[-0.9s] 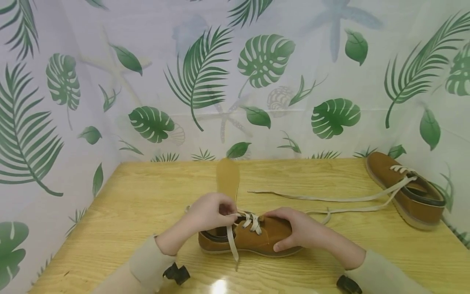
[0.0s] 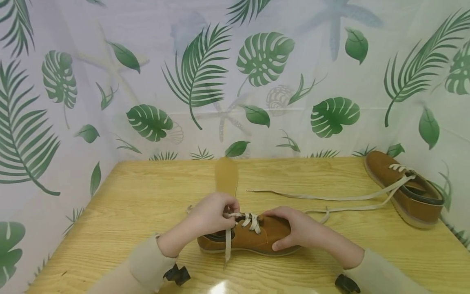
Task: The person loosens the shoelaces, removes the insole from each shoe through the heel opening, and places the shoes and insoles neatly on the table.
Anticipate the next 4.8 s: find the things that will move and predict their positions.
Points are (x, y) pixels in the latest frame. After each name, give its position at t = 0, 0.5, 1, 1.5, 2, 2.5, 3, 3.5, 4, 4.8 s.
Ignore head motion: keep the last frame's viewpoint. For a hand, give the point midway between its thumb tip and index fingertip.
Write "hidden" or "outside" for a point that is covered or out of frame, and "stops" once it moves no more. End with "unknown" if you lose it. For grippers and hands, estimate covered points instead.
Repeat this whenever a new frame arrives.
cream shoelace: (234, 218) (235, 218) (236, 218) (234, 216) (231, 213) (228, 211) (221, 210) (219, 209) (213, 208) (199, 212)
left hand: (239, 213) (245, 216) (248, 208) (245, 202) (241, 198) (225, 192) (207, 194) (210, 187) (202, 180) (186, 189)

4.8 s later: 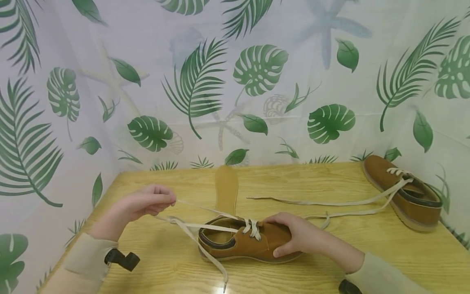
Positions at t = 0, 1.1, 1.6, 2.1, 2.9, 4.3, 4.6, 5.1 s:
cream shoelace: (200, 220) (188, 217) (191, 209) (190, 208) hidden (198, 218) stops
left hand: (186, 198) (146, 185) (116, 177) (112, 169) unknown

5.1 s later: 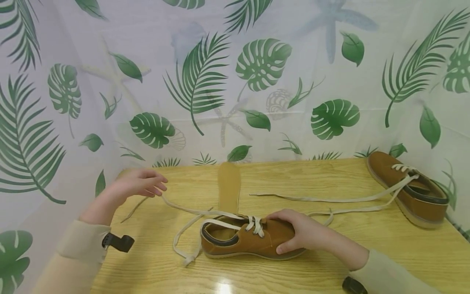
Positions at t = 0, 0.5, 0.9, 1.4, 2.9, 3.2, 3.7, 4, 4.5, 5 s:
cream shoelace: (203, 213) (203, 213) (203, 213) (219, 217) (236, 221) (237, 219) (237, 217) (236, 217) (201, 212) (201, 212)
left hand: (179, 178) (207, 193) (218, 201) (226, 208) (242, 225) (240, 221) (240, 221) (238, 221) (237, 225) unknown

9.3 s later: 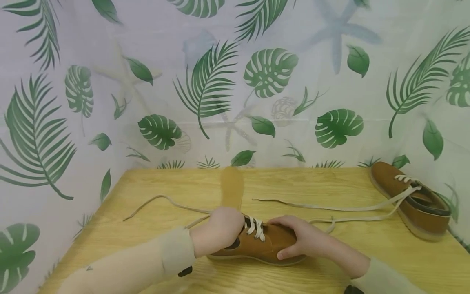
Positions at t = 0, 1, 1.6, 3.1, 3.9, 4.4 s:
tan insole: hidden hidden (226, 232) (219, 228) (213, 228) (205, 227)
left hand: (237, 225) (241, 219) (238, 218) (221, 213) (212, 214) (201, 212)

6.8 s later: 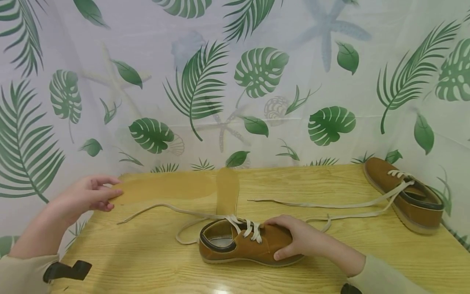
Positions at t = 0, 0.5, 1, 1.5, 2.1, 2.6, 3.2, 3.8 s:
tan insole: (166, 188) (170, 183) (174, 179) (178, 182) (191, 189) (194, 192) (195, 197) (197, 197)
left hand: (141, 186) (146, 182) (155, 181) (171, 186) (186, 196) (190, 203) (194, 208) (195, 207)
right hand: (272, 232) (272, 232) (272, 232) (272, 232) (273, 231) (273, 231) (275, 231) (276, 223)

